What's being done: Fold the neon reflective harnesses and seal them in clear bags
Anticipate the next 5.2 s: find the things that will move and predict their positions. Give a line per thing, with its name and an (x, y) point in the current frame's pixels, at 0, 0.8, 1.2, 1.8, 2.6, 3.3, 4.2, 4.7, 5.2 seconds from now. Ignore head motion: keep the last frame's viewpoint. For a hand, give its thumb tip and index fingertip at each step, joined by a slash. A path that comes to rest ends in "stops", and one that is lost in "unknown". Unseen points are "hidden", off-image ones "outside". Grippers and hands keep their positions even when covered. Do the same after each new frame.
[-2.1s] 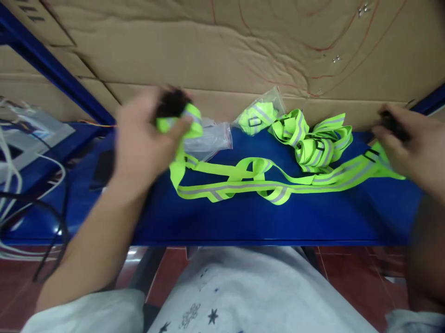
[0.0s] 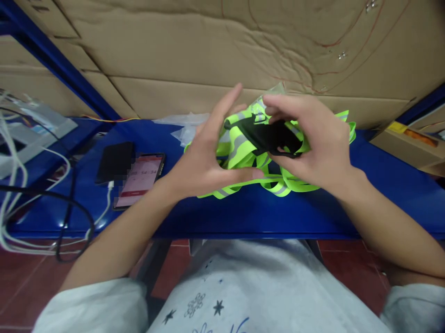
neon reflective harness: (261, 153) (244, 161) (249, 176) (252, 176) (267, 160) (259, 182) (263, 178) (275, 161) (261, 182)
left hand: (265, 174)/(248, 90) (250, 148)/(243, 161) (269, 170)/(261, 181) (271, 180)/(265, 158) (278, 191)/(289, 188) (280, 196)/(292, 191) (277, 184)/(278, 170) (280, 207)/(283, 198) unknown
right hand: (272, 146)/(259, 103) (274, 176)/(252, 151) (262, 163)/(262, 171) unknown

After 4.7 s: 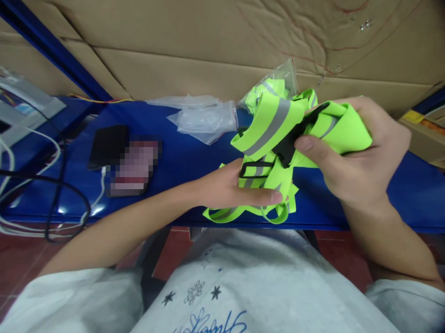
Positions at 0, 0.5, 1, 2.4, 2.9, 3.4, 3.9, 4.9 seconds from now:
neon reflective harness: (282, 148) (265, 171) (249, 147) (242, 124) (239, 122) (229, 121) (228, 111) (192, 77)
right hand: (292, 143)/(307, 118) (278, 172)/(273, 157) (295, 161)/(283, 91) (253, 177)/(251, 164) (245, 186)/(248, 173) (265, 158)/(261, 152) (262, 150)/(268, 143) (278, 135)/(268, 131)

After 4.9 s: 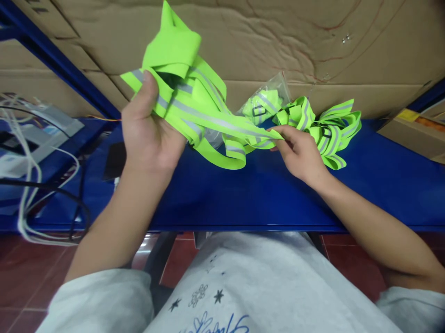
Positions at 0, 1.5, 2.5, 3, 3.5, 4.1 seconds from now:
neon reflective harness: (191, 97) (252, 147) (250, 162) (251, 170) (266, 159) (270, 151)
left hand: (164, 68)/(177, 56) (250, 161)/(242, 113) (254, 163)/(250, 132) (261, 178)/(258, 146) (262, 182)/(259, 134) (274, 190)/(287, 178)
right hand: (272, 141)/(263, 137) (285, 144)/(256, 124) (297, 118)/(265, 129) (264, 157)/(248, 146) (267, 152)/(271, 143) (279, 134)/(281, 126)

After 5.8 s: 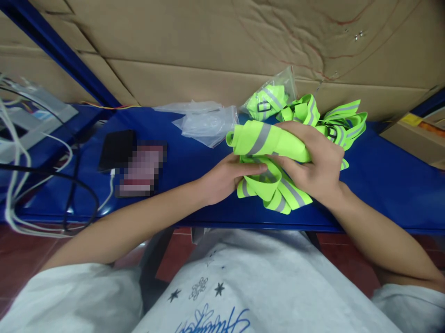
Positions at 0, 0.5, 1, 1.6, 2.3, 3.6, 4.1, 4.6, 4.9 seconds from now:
neon reflective harness: (268, 157) (267, 158) (266, 161) (259, 133) (276, 145) (292, 141) (293, 145) (289, 145) (295, 143)
clear zip bag: (209, 123) (209, 123) (209, 123) (209, 123) (209, 123) (215, 125) (241, 150) (240, 152) (246, 149)
clear zip bag: hidden hidden hidden hidden hidden (180, 128) (197, 144) (190, 147) (195, 149)
left hand: (273, 166)/(277, 158) (278, 181)/(281, 166) (260, 168)/(271, 163) (263, 155)/(258, 117) (269, 180)/(264, 115) (236, 136)/(238, 120) (263, 178)/(270, 130) (255, 165)/(262, 139) (255, 171)/(273, 134)
right hand: (274, 157)/(272, 131) (275, 158)/(270, 131) (277, 156)/(266, 143) (274, 140)/(271, 113) (268, 169)/(264, 142) (288, 139)/(286, 133) (287, 140)/(283, 137) (287, 139)/(282, 137) (291, 136)/(287, 133)

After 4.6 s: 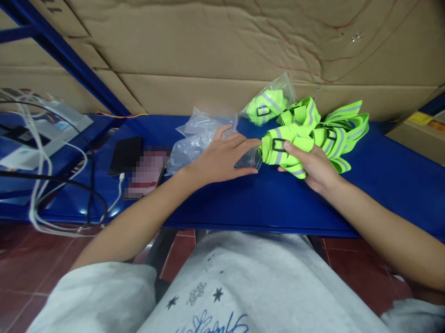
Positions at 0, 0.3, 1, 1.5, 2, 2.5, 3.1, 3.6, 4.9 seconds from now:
neon reflective harness: (286, 148) (293, 147) (281, 154) (279, 153) (277, 154) (275, 155) (271, 165) (273, 161) (267, 171)
clear zip bag: (238, 155) (243, 153) (238, 158) (235, 162) (235, 164) (238, 165) (243, 172) (244, 167) (246, 172)
left hand: (254, 169)/(261, 142) (254, 175)/(270, 137) (259, 177)/(265, 129) (258, 181)/(262, 130) (263, 181)/(262, 133) (264, 180)/(265, 133) (267, 191)/(278, 138) (264, 185)/(274, 129) (264, 192)/(273, 141)
right hand: (284, 143)/(280, 141) (287, 139)/(285, 137) (275, 153)/(274, 145) (270, 159)/(276, 146) (272, 157)/(276, 144) (268, 160)/(273, 147) (261, 172)/(269, 143) (272, 154)/(280, 142) (270, 161)/(274, 152)

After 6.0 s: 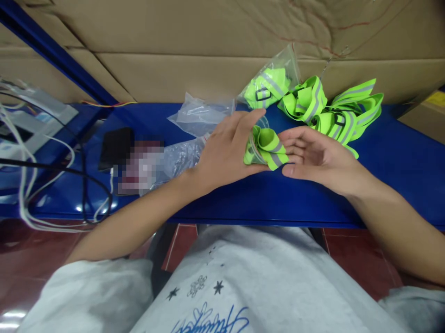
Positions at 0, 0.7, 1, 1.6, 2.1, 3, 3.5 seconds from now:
neon reflective harness: (261, 148) (237, 152) (233, 148) (276, 134) (291, 128) (283, 134) (269, 151)
clear zip bag: (243, 146) (241, 157) (238, 152) (276, 134) (293, 128) (285, 134) (271, 150)
clear zip bag: (174, 160) (174, 160) (174, 160) (173, 169) (228, 190) (201, 112) (201, 112)
left hand: (274, 170)/(263, 114) (270, 176)/(300, 158) (272, 169)/(297, 147) (222, 182)/(217, 147) (228, 228)/(247, 227) (145, 162)/(150, 158) (253, 126)/(255, 110)
right hand: (282, 174)/(279, 144) (260, 174)/(261, 177) (257, 200)/(240, 191) (302, 125)/(293, 136) (328, 109)/(319, 115) (313, 118)/(306, 122) (299, 129)/(290, 135)

